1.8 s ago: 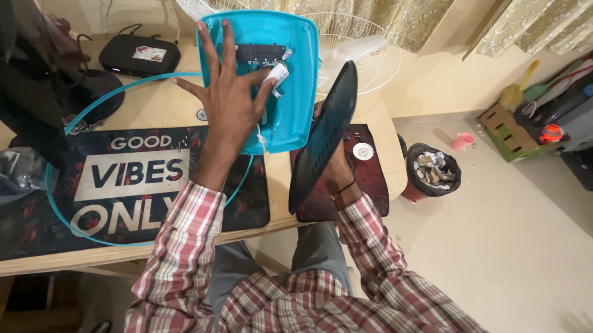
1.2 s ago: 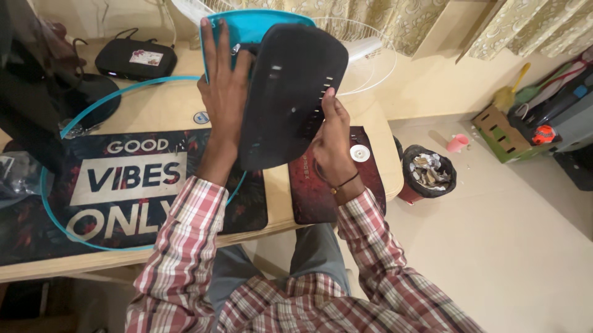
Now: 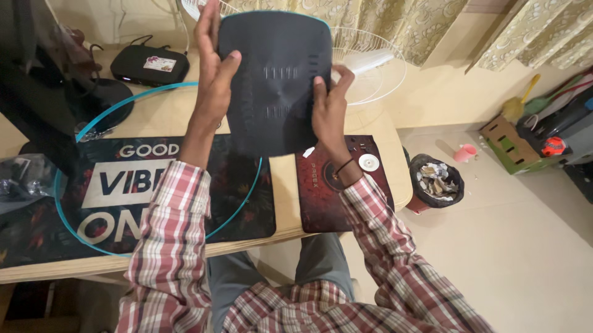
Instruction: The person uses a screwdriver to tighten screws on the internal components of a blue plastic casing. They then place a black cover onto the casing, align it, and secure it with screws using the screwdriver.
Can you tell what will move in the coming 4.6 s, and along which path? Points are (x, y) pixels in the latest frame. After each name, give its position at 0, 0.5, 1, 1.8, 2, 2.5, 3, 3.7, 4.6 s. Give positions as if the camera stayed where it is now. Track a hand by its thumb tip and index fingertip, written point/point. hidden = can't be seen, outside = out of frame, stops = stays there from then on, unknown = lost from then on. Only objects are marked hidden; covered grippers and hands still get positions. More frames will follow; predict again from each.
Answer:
black vented base cover: (274, 85) (278, 85) (272, 78) (269, 71) (269, 69) (272, 64) (256, 69) (268, 65) (296, 108)
table fan with blue plastic base casing: (272, 81) (277, 82) (272, 78) (269, 72) (269, 71) (272, 64) (256, 69) (268, 65) (292, 102)
left hand: (236, 59)/(216, 16) (240, 55)/(228, 16) (239, 48)/(217, 10) (263, 89)/(232, 66) (263, 86)/(228, 60) (267, 86)/(214, 36) (257, 86)/(223, 78) (262, 84)/(226, 64) (281, 81)/(256, 52)
right hand: (321, 78)/(335, 66) (321, 75)/(334, 51) (315, 69)/(324, 46) (312, 60)/(329, 32) (311, 58)/(328, 27) (291, 72)/(328, 19) (276, 75)/(310, 22) (305, 77)/(300, 70) (327, 122)/(329, 105)

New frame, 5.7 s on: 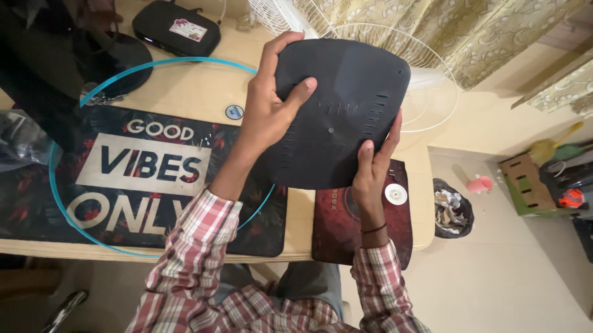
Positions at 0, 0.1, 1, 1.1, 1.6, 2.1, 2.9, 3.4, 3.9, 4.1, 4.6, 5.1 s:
black vented base cover: (334, 115) (334, 114) (332, 112) (331, 114) (333, 114) (333, 120) (326, 118) (335, 132) (330, 130) (331, 136) (333, 146) (336, 164)
table fan with blue plastic base casing: (332, 109) (332, 109) (332, 107) (332, 109) (334, 110) (334, 116) (327, 115) (336, 129) (331, 127) (331, 131) (334, 140) (337, 154)
left hand: (314, 82)/(299, 36) (315, 80)/(300, 35) (317, 75)/(302, 38) (315, 75)/(301, 39) (313, 77)/(302, 40) (327, 96)/(297, 36) (319, 93)/(303, 56) (332, 111)/(314, 70) (324, 108)/(307, 68) (327, 115)/(312, 79) (331, 126)/(315, 94) (332, 149)/(315, 112)
right hand: (369, 140)/(399, 111) (368, 138)/(400, 111) (409, 68)/(390, 45) (408, 74)/(393, 48) (401, 73)/(389, 54) (399, 78)/(384, 64) (436, 145)/(432, 134) (415, 180)/(418, 175) (400, 176)/(396, 174) (394, 173)/(390, 172) (387, 172)/(388, 172) (399, 188)/(400, 183)

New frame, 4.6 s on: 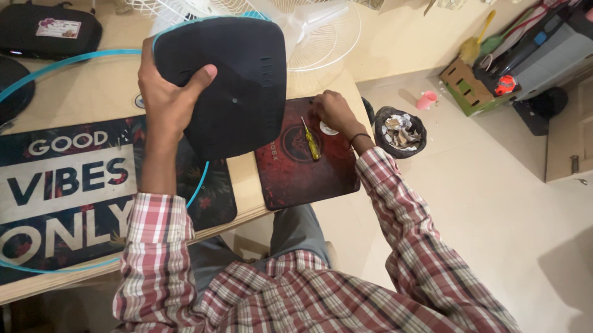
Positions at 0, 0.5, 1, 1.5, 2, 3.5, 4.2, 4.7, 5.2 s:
black vented base cover: (228, 88) (240, 106) (245, 116) (245, 117) (244, 121) (242, 119) (242, 120) (243, 119) (246, 118)
table fan with blue plastic base casing: (226, 81) (237, 95) (241, 105) (240, 105) (241, 108) (239, 106) (239, 107) (241, 106) (244, 105)
small black rubber foot: (322, 108) (322, 109) (311, 109) (297, 110) (278, 111) (230, 107) stops
small metal screw: hidden hidden hidden hidden (274, 114) hidden (227, 109) (225, 112) (222, 110)
left hand: (215, 67)/(183, 39) (230, 92)/(195, 59) (237, 105)/(202, 74) (235, 107)/(184, 68) (234, 110)/(180, 72) (224, 110)/(225, 92) (226, 109)/(221, 92) (225, 108)/(218, 98) (224, 107)/(220, 97)
right hand: (317, 107)/(317, 106) (326, 116)/(326, 111) (313, 109)/(313, 104) (319, 90)/(321, 92) (288, 105)/(291, 105) (233, 107)/(234, 103) (232, 109)/(232, 105) (231, 113)/(229, 108) (226, 111)/(232, 101)

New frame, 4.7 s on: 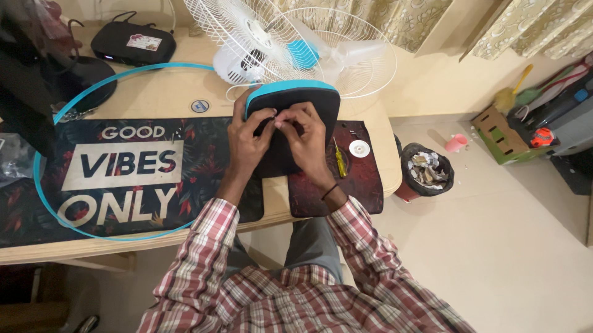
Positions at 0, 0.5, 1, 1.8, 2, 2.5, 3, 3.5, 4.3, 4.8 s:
black vented base cover: (289, 130) (291, 129) (292, 127) (284, 117) (274, 95) (273, 89) (273, 87) (265, 83) (263, 83) (266, 78)
table fan with blue plastic base casing: (289, 118) (291, 118) (292, 116) (283, 106) (272, 89) (271, 84) (274, 82) (265, 79) (260, 74) (264, 72)
small black rubber foot: (276, 118) (279, 116) (274, 116) (356, 113) (331, 115) (311, 108) (311, 106) (307, 105) (303, 104) (300, 96)
left hand: (276, 118)/(272, 109) (274, 118)/(274, 108) (271, 118)/(262, 96) (269, 97)/(247, 78) (253, 68)/(233, 50) (259, 58)/(238, 37) (262, 71)/(234, 36) (256, 64)/(214, 22) (254, 62)/(217, 20) (254, 55)/(227, 22)
right hand: (280, 123)/(279, 119) (276, 121)/(283, 113) (273, 122)/(279, 118) (357, 115)/(359, 110) (328, 117)/(329, 111) (305, 109)/(308, 104) (305, 108)/(306, 102) (302, 109)/(302, 102) (298, 105)/(298, 100) (295, 96)/(297, 92)

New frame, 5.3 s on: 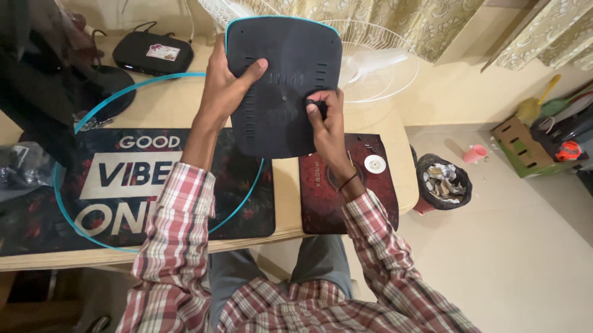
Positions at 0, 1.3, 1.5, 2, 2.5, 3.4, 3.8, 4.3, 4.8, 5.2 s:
black vented base cover: (283, 89) (288, 86) (291, 91) (293, 95) (291, 92) (294, 89) (294, 99) (298, 107) stops
table fan with blue plastic base casing: (282, 83) (287, 81) (288, 84) (291, 89) (289, 87) (291, 85) (291, 95) (294, 102) stops
small black rubber foot: (315, 105) (321, 102) (327, 105) (328, 107) (327, 106) (330, 104) (305, 61) (278, 48) stops
left hand: (268, 63)/(251, 34) (273, 77)/(233, 19) (279, 84)/(233, 22) (285, 92)/(237, 32) (282, 93)/(236, 30) (281, 66)/(243, 21) (291, 76)/(252, 37) (292, 81)/(255, 40) (293, 83)/(256, 42) (295, 86)/(258, 42)
right hand: (310, 106)/(312, 101) (317, 101)/(324, 86) (323, 104)/(326, 96) (327, 106)/(333, 94) (326, 103)/(329, 96) (327, 103)/(332, 94) (301, 68)/(308, 59) (280, 56)/(279, 44) (278, 53)/(279, 26) (278, 57)/(272, 43)

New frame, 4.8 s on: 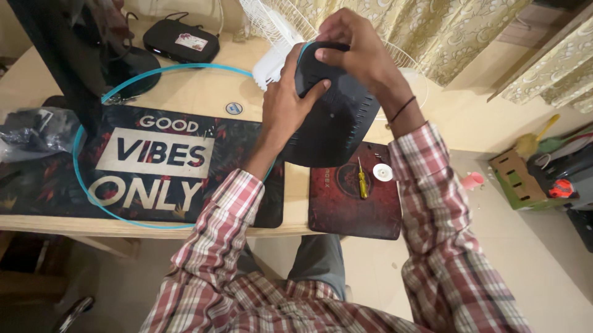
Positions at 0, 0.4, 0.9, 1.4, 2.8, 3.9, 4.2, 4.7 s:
yellow-handled screwdriver: (361, 180) (361, 180) (361, 180) (361, 180) (361, 180) (373, 173) (394, 115) (341, 88)
small black rubber foot: (320, 48) (319, 51) (320, 52) (316, 56) (312, 53) (304, 46) (311, 54) (313, 62)
left hand: (328, 83)/(299, 42) (329, 86)/(301, 42) (330, 86)/(301, 42) (331, 87)/(302, 45) (327, 78)/(298, 42) (321, 73)/(291, 38) (328, 80)/(297, 45) (328, 85)/(297, 49)
right hand: (318, 55)/(323, 30) (317, 58)/(313, 45) (326, 56)/(324, 49) (322, 59)/(329, 35) (327, 47)/(334, 32) (371, 176)/(374, 168) (393, 135)/(400, 113) (344, 107)/(348, 81)

